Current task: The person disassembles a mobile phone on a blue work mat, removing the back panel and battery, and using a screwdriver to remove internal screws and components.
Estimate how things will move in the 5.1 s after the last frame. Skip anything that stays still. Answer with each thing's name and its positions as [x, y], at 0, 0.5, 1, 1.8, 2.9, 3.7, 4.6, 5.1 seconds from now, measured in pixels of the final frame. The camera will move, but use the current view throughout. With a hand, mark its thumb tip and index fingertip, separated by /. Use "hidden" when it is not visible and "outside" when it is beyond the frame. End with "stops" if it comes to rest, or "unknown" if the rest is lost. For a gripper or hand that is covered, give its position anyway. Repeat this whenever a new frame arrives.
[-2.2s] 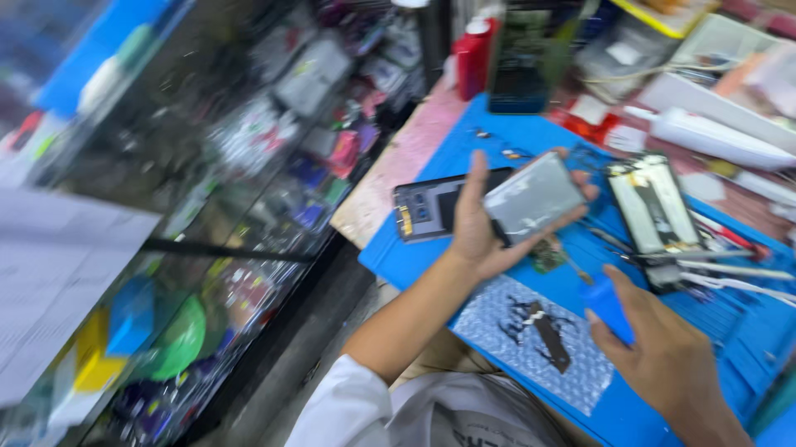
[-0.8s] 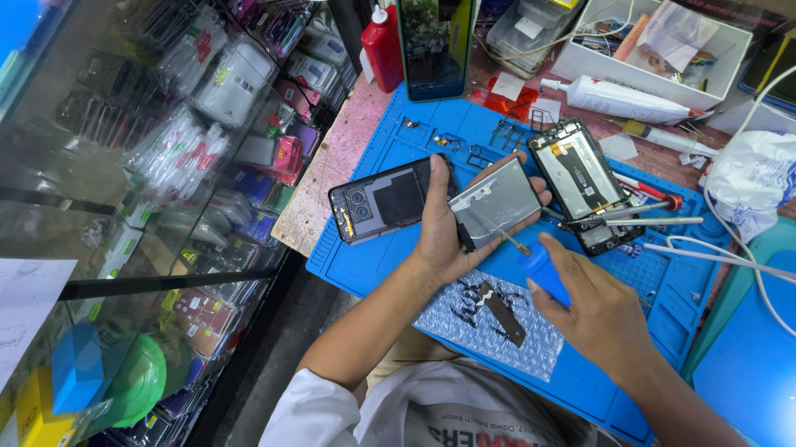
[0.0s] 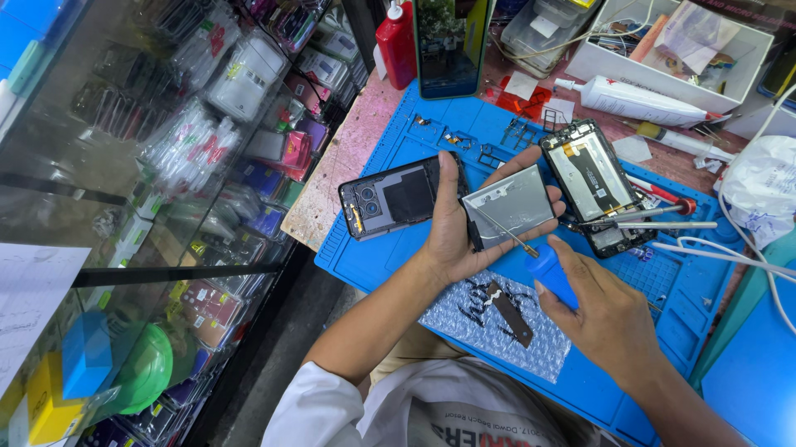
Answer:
silver phone battery: [507, 209] [514, 203] [498, 197] [499, 203] [497, 203] [495, 202] [498, 207] [524, 255]
blue electric screwdriver tool: [553, 277] [560, 284] [559, 278] [570, 269] [582, 261] [580, 260] [585, 265] [614, 267]
left hand: [436, 151]/[537, 153] [461, 150]/[530, 149] [446, 151]/[517, 137] [451, 153]/[526, 144] [455, 155]/[529, 149] [456, 153]/[529, 149] [452, 157]/[536, 154] [537, 243]/[526, 234]
right hand: [539, 291]/[554, 237] [541, 293]/[558, 240] [541, 291]/[558, 239] [550, 281]/[573, 227] [559, 270]/[584, 220] [558, 271]/[582, 221] [562, 274]/[589, 223] [588, 279]/[620, 224]

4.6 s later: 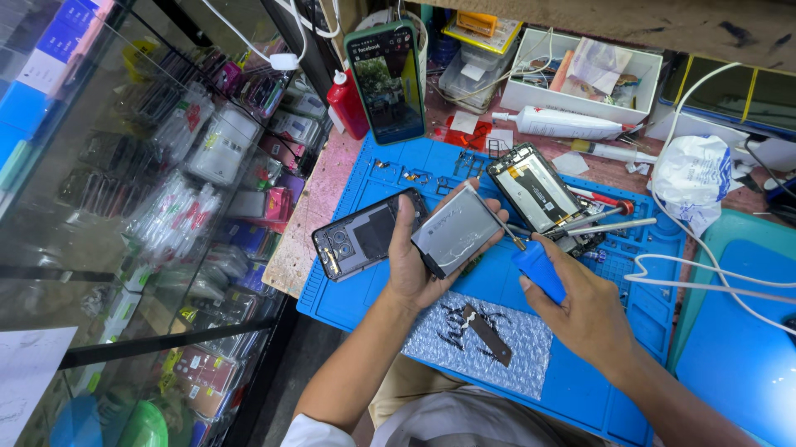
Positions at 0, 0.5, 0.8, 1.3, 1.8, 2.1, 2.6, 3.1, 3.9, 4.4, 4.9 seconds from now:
silver phone battery: [455, 231] [490, 271] [489, 283] [479, 286] stops
blue electric screwdriver tool: [541, 272] [565, 270] [566, 273] [443, 438] outside outside [507, 435] [506, 434] outside outside outside
left hand: [401, 193]/[476, 179] [496, 258]/[485, 252] [487, 261]/[481, 248] [352, 357]/[354, 358] [168, 356]/[183, 363] [271, 287]/[272, 284] [113, 391]/[238, 281] [126, 405]/[259, 289] [503, 353]/[507, 348] [486, 345]/[490, 346] [480, 346]/[483, 345]
right hand: [523, 283]/[537, 232] [546, 284]/[562, 230] [548, 292]/[552, 236] outside/[429, 399] outside/[462, 434] outside/[463, 418] outside/[494, 396] outside/[493, 396] outside/[517, 408] outside/[492, 406] outside/[491, 403]

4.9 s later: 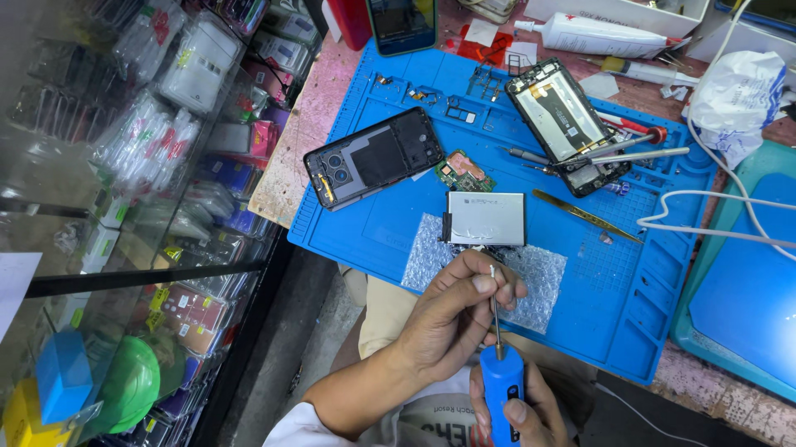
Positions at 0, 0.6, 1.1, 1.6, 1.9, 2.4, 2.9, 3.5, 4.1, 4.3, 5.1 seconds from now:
silver phone battery: [485, 219] [485, 219] [485, 219] [485, 219] [500, 223] [490, 206] [447, 198] [434, 192] [442, 194] [442, 193] [435, 196]
blue electric screwdriver tool: [504, 392] [471, 416] [591, 398] [645, 330] [642, 330] [642, 319] [588, 229] [558, 245] [568, 233] [569, 232] [584, 224]
left hand: [486, 281]/[490, 280] [387, 222]/[397, 228] [203, 253]/[196, 239] [461, 265]/[463, 215] [498, 264]/[498, 196] [496, 208]/[490, 162] [416, 176]/[456, 149] [390, 170]/[454, 158] [402, 173]/[449, 151] [401, 172]/[450, 154] [393, 179]/[449, 156]
right hand: [517, 403]/[489, 340] [470, 420]/[460, 371] [594, 411]/[596, 345] [649, 324]/[663, 277] [647, 323]/[655, 279] [650, 308]/[653, 269] [571, 247]/[584, 187] [555, 269]/[552, 210] [557, 252]/[561, 195] [557, 253]/[561, 195] [567, 238]/[579, 181]

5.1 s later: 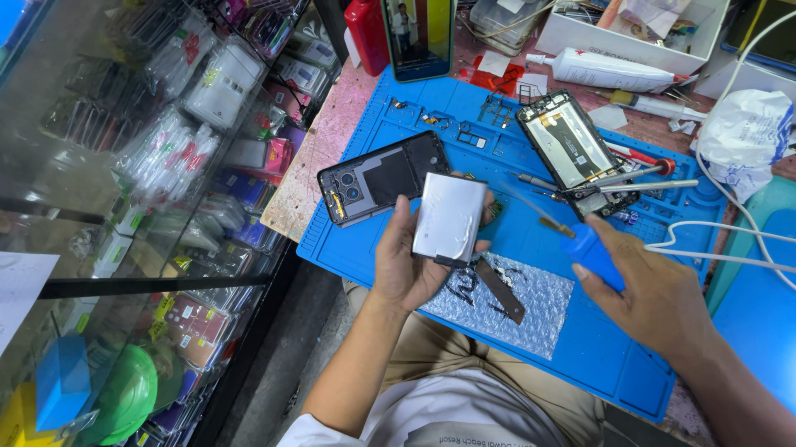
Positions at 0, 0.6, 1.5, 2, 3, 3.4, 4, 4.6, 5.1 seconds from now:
silver phone battery: [448, 220] [596, 234] [624, 247] [645, 228] [640, 222] [631, 218] [631, 208] [625, 206] [624, 210]
blue electric screwdriver tool: [595, 257] [624, 268] stops
left hand: [409, 201]/[463, 183] [598, 256]/[581, 224] [629, 230]/[640, 216] [630, 213]/[647, 179] [622, 223]/[638, 189] [604, 216]/[616, 184] [605, 202]/[609, 182] [609, 198]/[613, 185] [609, 202]/[613, 191]
right hand: [577, 270]/[590, 215] [636, 250]/[640, 209] [657, 253]/[650, 233] [665, 242]/[649, 229] [661, 243]/[655, 233] [682, 228]/[658, 221] [679, 232]/[671, 217] [694, 233]/[686, 216] [697, 234]/[683, 229]

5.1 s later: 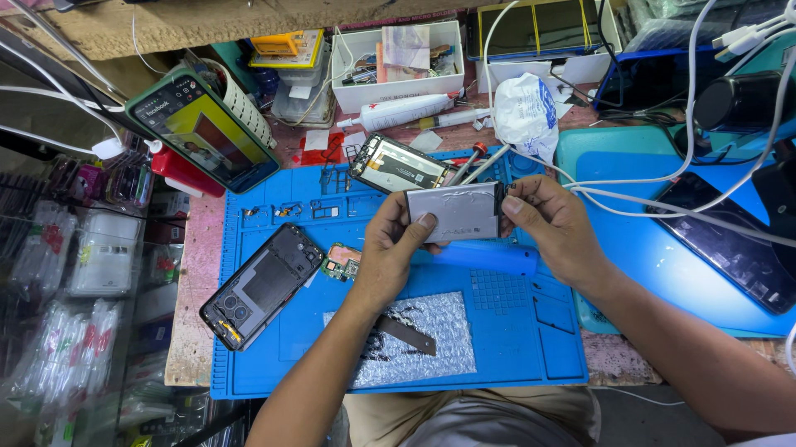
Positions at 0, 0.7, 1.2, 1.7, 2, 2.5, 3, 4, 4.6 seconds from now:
silver phone battery: [454, 212] [468, 211] [450, 210] [175, 257] [195, 256] [183, 271] stops
blue electric screwdriver tool: [485, 257] [485, 257] [485, 257] [485, 257] [485, 257] [453, 257] [463, 263] [423, 27] [350, 64]
left hand: [430, 218]/[433, 204] [437, 223]/[436, 198] [419, 203]/[423, 195] [159, 267]/[146, 249] [179, 269]/[164, 267] [220, 269]/[180, 246] [455, 275]/[448, 241] [429, 49]/[418, 24] [333, 226]/[349, 197]
right hand: [513, 203]/[506, 202] [511, 201]/[510, 201] [512, 198]/[488, 192] [480, 219]/[468, 193] [478, 221]/[468, 195] [458, 281]/[451, 234] [473, 261]/[468, 228] [469, 245]/[468, 229] [461, 243]/[455, 231]

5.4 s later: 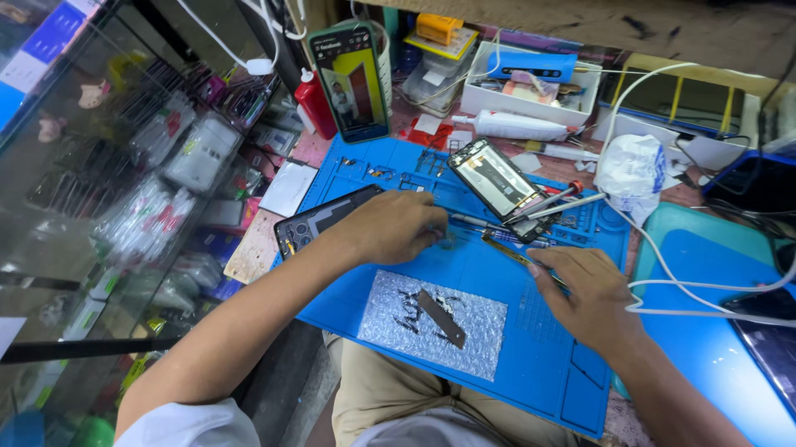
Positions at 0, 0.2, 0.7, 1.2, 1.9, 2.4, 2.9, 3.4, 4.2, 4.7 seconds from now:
green circuit board: [444, 236] [471, 204] [563, 98] stops
left hand: [432, 241]/[437, 235] [482, 157]/[488, 150] [437, 121]/[447, 119] [410, 174]/[417, 164] [418, 187]/[412, 182] [492, 229]/[489, 232] [548, 254]/[558, 263] [537, 229]/[540, 209] [554, 253]/[562, 235] [472, 11]/outside

